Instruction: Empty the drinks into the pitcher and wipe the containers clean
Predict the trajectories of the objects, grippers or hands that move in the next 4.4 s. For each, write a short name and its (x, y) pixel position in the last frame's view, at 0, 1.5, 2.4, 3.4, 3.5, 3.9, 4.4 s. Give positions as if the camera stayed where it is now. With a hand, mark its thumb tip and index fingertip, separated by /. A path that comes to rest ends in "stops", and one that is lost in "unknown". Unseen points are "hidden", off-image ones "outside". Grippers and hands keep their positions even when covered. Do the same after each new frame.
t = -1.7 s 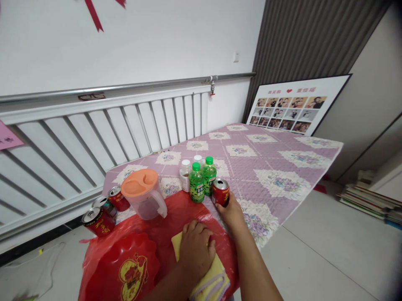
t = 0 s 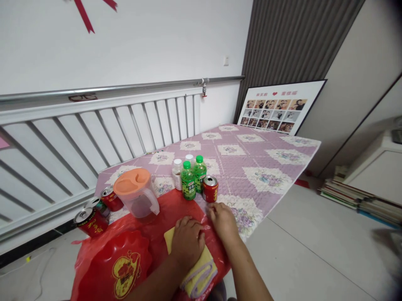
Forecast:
red can with black rim: (92, 222) (92, 222) (92, 222) (92, 216) (92, 216) (88, 217) (97, 246)
left hand: (201, 232)/(205, 230) (202, 233)/(205, 233) (98, 268)/(105, 243) (96, 220)/(84, 212) (97, 219)/(84, 211) (92, 219)/(82, 212) (93, 261)/(97, 230)
right hand: (212, 209)/(210, 208) (214, 223)/(210, 221) (177, 240)/(185, 223) (177, 239)/(187, 223) (177, 239)/(188, 223) (177, 240)/(187, 224) (176, 241)/(185, 225)

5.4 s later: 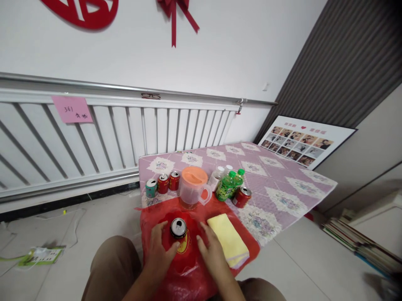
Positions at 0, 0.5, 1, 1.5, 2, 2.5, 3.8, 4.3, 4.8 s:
clear pitcher with orange lid: (192, 187) (192, 187) (192, 187) (192, 187) (191, 183) (200, 191) (216, 244) (221, 244) (211, 212)
left hand: (173, 241)/(166, 223) (178, 236)/(169, 217) (176, 234)/(171, 212) (177, 234)/(174, 215) (177, 234)/(175, 215) (177, 234)/(174, 214) (207, 268)/(192, 218) (218, 276)/(198, 219) (175, 234)/(168, 211)
right hand: (201, 235)/(200, 222) (182, 243)/(184, 227) (195, 231)/(198, 220) (208, 193)/(204, 195) (203, 183)/(202, 190) (222, 179)/(222, 193) (249, 234)/(251, 254) (238, 228)/(249, 248) (221, 203)/(237, 213)

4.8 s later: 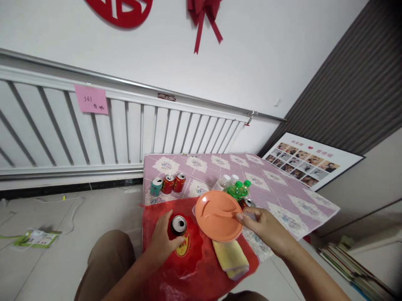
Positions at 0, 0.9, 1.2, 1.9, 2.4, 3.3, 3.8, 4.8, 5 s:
clear pitcher with orange lid: (219, 219) (206, 215) (203, 214) (203, 214) (201, 214) (198, 214) stops
right hand: (233, 212)/(247, 224) (213, 208)/(228, 212) (209, 206)/(223, 210) (206, 205)/(222, 209) (204, 206)/(220, 209) (201, 204)/(216, 207) stops

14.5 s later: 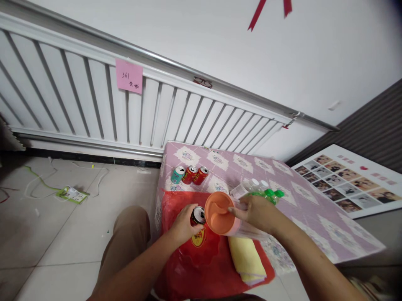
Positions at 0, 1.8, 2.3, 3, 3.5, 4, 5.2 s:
clear pitcher with orange lid: (228, 217) (235, 189) (229, 189) stops
folded yellow cloth: (247, 260) (247, 260) (247, 260) (251, 251) (248, 258) (278, 298) (219, 251)
left hand: (200, 227)/(199, 205) (196, 226)/(196, 207) (196, 226)/(196, 207) (197, 225)/(195, 207) (197, 225)/(195, 208) (196, 226)/(196, 208) (196, 231)/(194, 213)
right hand: (229, 207)/(245, 215) (253, 185)/(248, 195) (245, 188)/(239, 197) (246, 243)/(253, 235) (247, 256)/(253, 245) (277, 286)/(256, 270) (214, 243)/(216, 222)

